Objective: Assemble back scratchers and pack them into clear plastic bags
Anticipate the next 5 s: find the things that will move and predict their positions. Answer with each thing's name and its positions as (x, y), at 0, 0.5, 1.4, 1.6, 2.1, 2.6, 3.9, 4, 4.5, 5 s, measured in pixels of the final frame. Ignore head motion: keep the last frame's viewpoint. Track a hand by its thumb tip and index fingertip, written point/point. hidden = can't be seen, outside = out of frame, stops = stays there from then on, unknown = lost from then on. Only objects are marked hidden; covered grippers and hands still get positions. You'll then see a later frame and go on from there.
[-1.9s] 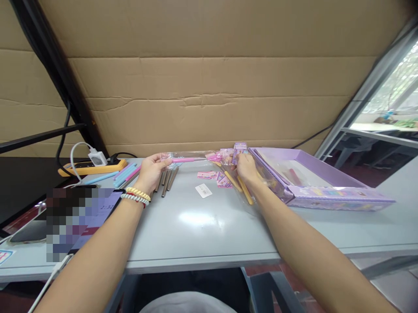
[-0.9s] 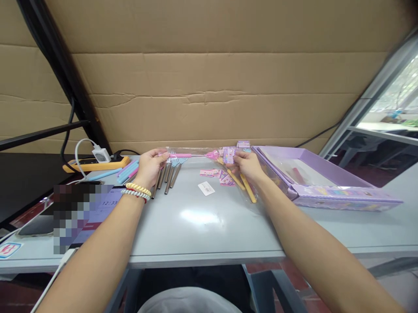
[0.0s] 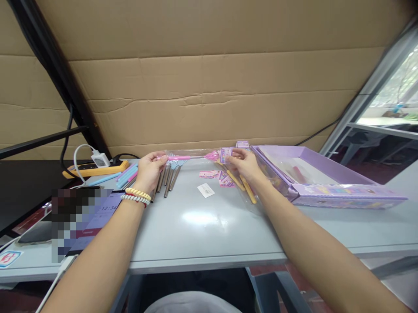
pink back scratcher in clear bag: (198, 157) (200, 158) (200, 152) (199, 141) (211, 137) (214, 142) (314, 137) (311, 134) (258, 163) (250, 168)
left hand: (171, 157)/(165, 155) (174, 159)/(168, 156) (191, 177)/(185, 179) (195, 171)/(190, 174) (204, 173)/(202, 174) (206, 176)/(201, 179) (195, 182)/(194, 183) (195, 183)/(194, 184) (197, 187)/(194, 188) (198, 189)/(195, 190)
right hand: (226, 157)/(230, 151) (228, 158)/(230, 158) (232, 151)/(238, 147) (202, 178)/(205, 178) (197, 178)/(200, 181) (198, 181)/(201, 176) (297, 167)/(300, 167) (298, 165)/(298, 164) (270, 189)/(271, 185) (267, 188)/(264, 185)

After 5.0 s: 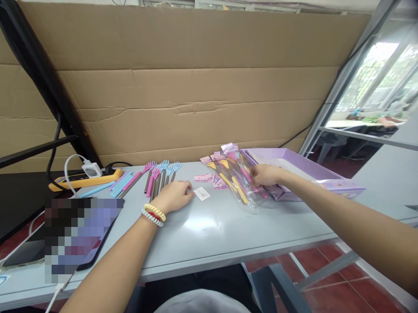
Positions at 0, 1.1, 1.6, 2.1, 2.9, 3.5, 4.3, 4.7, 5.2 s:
empty clear plastic bag: hidden (271, 164) (273, 155) (255, 168) (215, 198) (214, 207) (199, 229) (197, 231) (203, 233)
left hand: (195, 193)/(192, 194) (194, 192)/(191, 194) (194, 192)/(191, 193) (193, 192)/(191, 193) (185, 172)/(185, 168) (179, 178)/(181, 170) (186, 185)/(197, 170) (184, 185)/(194, 171) (165, 184)/(164, 184)
right hand: (257, 187)/(255, 185) (274, 175)/(280, 179) (280, 163)/(280, 168) unknown

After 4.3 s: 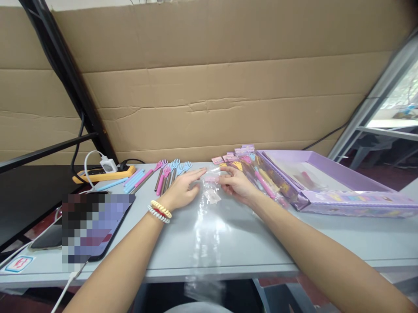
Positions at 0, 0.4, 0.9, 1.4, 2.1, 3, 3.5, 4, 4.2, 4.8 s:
blue telescopic back scratcher: (185, 169) (185, 169) (182, 177) (183, 177) (189, 173) (232, 175) stops
light blue handle grip: hidden hidden hidden hidden hidden hidden hidden hidden (150, 167) (185, 175)
left hand: (196, 186)/(208, 171) (194, 186)/(204, 172) (175, 184)/(174, 183) (182, 186)/(179, 188) (189, 183)/(184, 189) (146, 175)/(141, 175) (147, 179)/(140, 179) (149, 176)/(140, 180) (154, 170)/(147, 171) (185, 178)/(185, 176)
right hand: (214, 181)/(218, 170) (212, 182)/(214, 179) (215, 182)/(216, 182) (216, 182)/(217, 173) (223, 178)/(226, 166) (215, 173)/(214, 181) (211, 180)/(212, 187) (210, 181)/(212, 189) (211, 180)/(213, 187) (227, 162)/(214, 173)

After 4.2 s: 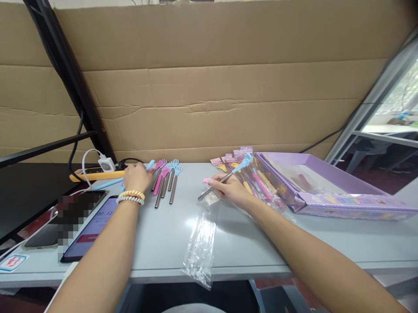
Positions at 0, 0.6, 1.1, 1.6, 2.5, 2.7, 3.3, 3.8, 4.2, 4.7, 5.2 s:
blue telescopic back scratcher: (227, 177) (227, 175) (232, 174) (233, 176) (228, 179) (223, 180) (210, 182) (206, 189) stops
light blue handle grip: (148, 166) (184, 175) (189, 176) (194, 181) (197, 182) (189, 179) (180, 173) (185, 181) (192, 186) (197, 187) (195, 188)
left hand: (152, 170)/(145, 170) (183, 178)/(183, 177) (188, 177)/(192, 176) (193, 181)/(193, 186) (203, 182)/(196, 189) (197, 178)/(188, 186) (183, 170)/(174, 176) (177, 169)/(173, 179) (184, 176)/(177, 182) (188, 176)/(180, 185) (188, 178)/(181, 187)
right hand: (209, 181)/(211, 188) (226, 162)/(212, 173) (226, 169)/(218, 171) (228, 171)/(217, 175) (216, 176)/(209, 182) unknown

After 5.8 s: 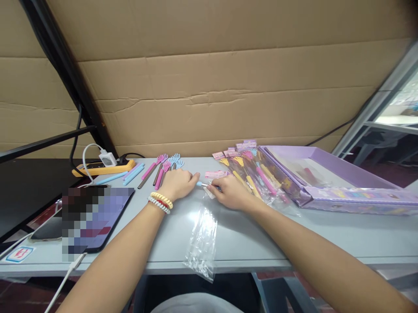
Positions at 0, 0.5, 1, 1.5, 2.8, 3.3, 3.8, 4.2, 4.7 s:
blue telescopic back scratcher: (207, 185) (206, 184) (207, 183) (208, 185) (220, 150) (231, 151) (220, 154) (208, 168) (223, 164)
light blue handle grip: (199, 183) (196, 182) (193, 180) (194, 181) hidden (127, 155) (151, 170) (170, 180) (208, 171)
left hand: (199, 174)/(189, 187) (203, 175)/(189, 188) (184, 168)/(180, 178) (183, 170)/(179, 179) (172, 157)/(173, 158) (153, 155)/(154, 154) (174, 162)/(175, 162) (204, 171)/(202, 175) (208, 174)/(202, 179)

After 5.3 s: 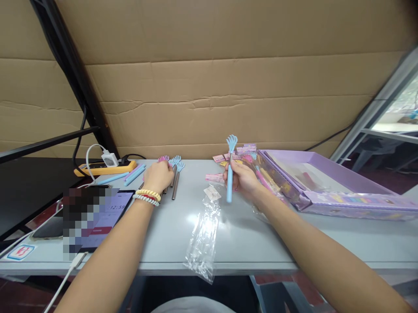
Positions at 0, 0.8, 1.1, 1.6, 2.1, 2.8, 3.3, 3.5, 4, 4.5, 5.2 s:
blue telescopic back scratcher: (231, 165) (215, 176) (214, 177) (214, 179) (213, 181) (213, 180) (209, 178) (210, 179) (208, 180) (211, 179) (222, 179)
light blue handle grip: (229, 184) (240, 203) (241, 205) (243, 206) hidden hidden (220, 184) (221, 185) (219, 187) (222, 185) (238, 202)
left hand: (172, 167)/(170, 170) (180, 181)/(175, 183) (178, 183)/(174, 183) (181, 183)/(176, 184) (180, 181)/(176, 182) (194, 168)/(193, 176) (174, 159)/(172, 168) (151, 169)/(146, 170) (145, 176)/(141, 175) (148, 174)/(143, 175) (208, 189)/(206, 183)
right hand: (228, 160)/(227, 170) (214, 179)/(221, 188) (214, 180)/(222, 189) (214, 181)/(221, 190) (213, 185)/(223, 192) (215, 182)/(220, 193) (214, 185)/(216, 191) (214, 186)/(220, 193) (213, 188)/(220, 194) (214, 185)/(225, 193) (218, 179)/(221, 184)

